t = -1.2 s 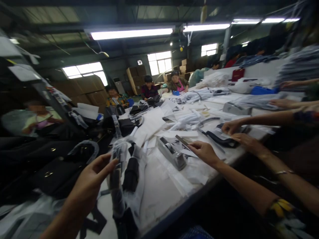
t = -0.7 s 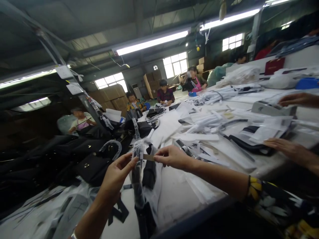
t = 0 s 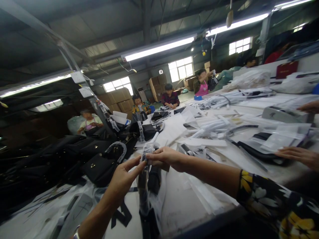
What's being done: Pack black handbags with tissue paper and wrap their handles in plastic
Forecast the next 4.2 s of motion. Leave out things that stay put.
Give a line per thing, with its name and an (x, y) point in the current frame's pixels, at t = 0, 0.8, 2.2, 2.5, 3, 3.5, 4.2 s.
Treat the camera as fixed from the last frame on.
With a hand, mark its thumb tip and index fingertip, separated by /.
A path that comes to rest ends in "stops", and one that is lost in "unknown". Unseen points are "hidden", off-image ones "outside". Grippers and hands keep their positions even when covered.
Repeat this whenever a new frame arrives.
black handbag wrapped in tissue: (152, 189) (153, 190) (159, 195) (159, 197) (159, 188) (161, 187) (158, 188)
brown and white paper strip: (147, 158) (137, 158) hidden (149, 164) (146, 165) stops
left hand: (146, 162)/(146, 155) (149, 162)/(144, 153) (144, 178)/(147, 160) (149, 167)/(147, 159) (146, 164)/(140, 159) stops
right hand: (148, 154)/(149, 161) (155, 163)/(147, 161) (150, 166)/(154, 171) (151, 168)/(148, 166) (197, 156)/(199, 161) (208, 166)/(207, 170) (203, 170)/(203, 172)

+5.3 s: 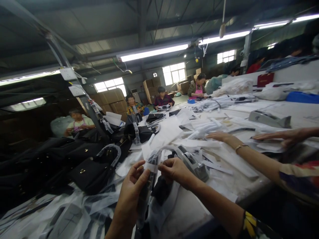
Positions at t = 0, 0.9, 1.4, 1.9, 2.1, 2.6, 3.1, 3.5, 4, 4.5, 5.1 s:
black handbag wrapped in tissue: (159, 196) (156, 197) (155, 193) (155, 187) (155, 185) (139, 200) stops
brown and white paper strip: (151, 167) (156, 165) (155, 166) (155, 167) (155, 167) (144, 178) hidden hidden hidden hidden hidden
small brown paper piece: hidden hidden hidden (141, 169) (141, 169) (141, 169) (137, 163) (133, 155) (158, 162) (168, 160) (164, 163)
left hand: (149, 168)/(144, 161) (140, 182)/(141, 170) unknown
right hand: (157, 165)/(163, 175) (154, 162)/(162, 143) (135, 164)/(142, 143) (174, 165)/(169, 162) (168, 178)/(159, 170) (169, 181)/(158, 180) (169, 178)/(160, 177) (148, 169)/(144, 162) (155, 172)/(156, 154) (169, 182)/(164, 175) (174, 177)/(165, 169)

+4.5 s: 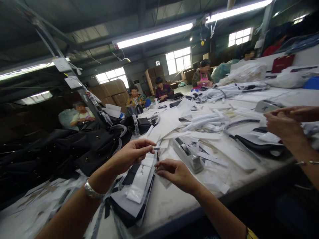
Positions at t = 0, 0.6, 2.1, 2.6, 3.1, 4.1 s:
black handbag wrapped in tissue: (134, 189) (134, 189) (132, 185) (153, 180) (159, 183) (143, 190)
brown and white paper strip: hidden hidden hidden (155, 156) (163, 159) hidden
small brown paper piece: (157, 153) (154, 155) hidden hidden hidden (139, 181)
left hand: (154, 147)/(156, 145) (152, 147)/(155, 139) (112, 179)/(114, 179) (156, 184)/(155, 163) (137, 185)/(140, 174) (136, 184)/(133, 168)
right hand: (158, 173)/(154, 167) (163, 168)/(156, 161) (143, 174)/(143, 179) (157, 180)/(156, 192) (175, 203)/(167, 193) (139, 190)/(139, 175)

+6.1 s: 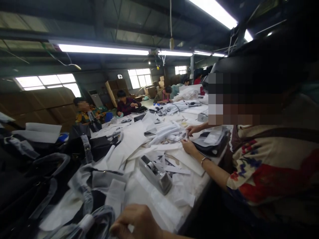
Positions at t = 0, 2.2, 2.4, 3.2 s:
black handbag with plastic-covered handle: (92, 147) (92, 148) (89, 146) (56, 133)

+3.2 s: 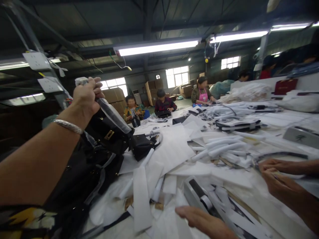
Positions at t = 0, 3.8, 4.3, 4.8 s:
black handbag with plastic-covered handle: (107, 133) outside stops
left hand: (93, 75)/(95, 76) outside outside unknown

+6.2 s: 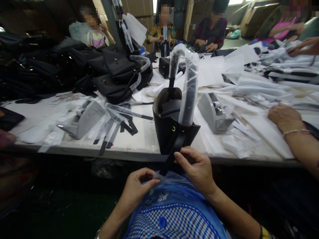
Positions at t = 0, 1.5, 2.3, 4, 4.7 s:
black handbag with plastic-covered handle: (174, 123) (169, 122) stops
clear plastic strap sleeve: (159, 178) (170, 155) (170, 162) (169, 152) (171, 154)
piece of clear tape: hidden hidden hidden (210, 135) (176, 149)
left hand: (159, 180)/(157, 178) (170, 150)/(168, 145) (156, 158)/(156, 153) (174, 153)/(169, 149) (170, 153)/(173, 162)
right hand: (175, 154)/(175, 156) (172, 139)/(175, 150) (173, 138)/(177, 153) (214, 139)/(209, 143) (176, 151)/(171, 154)

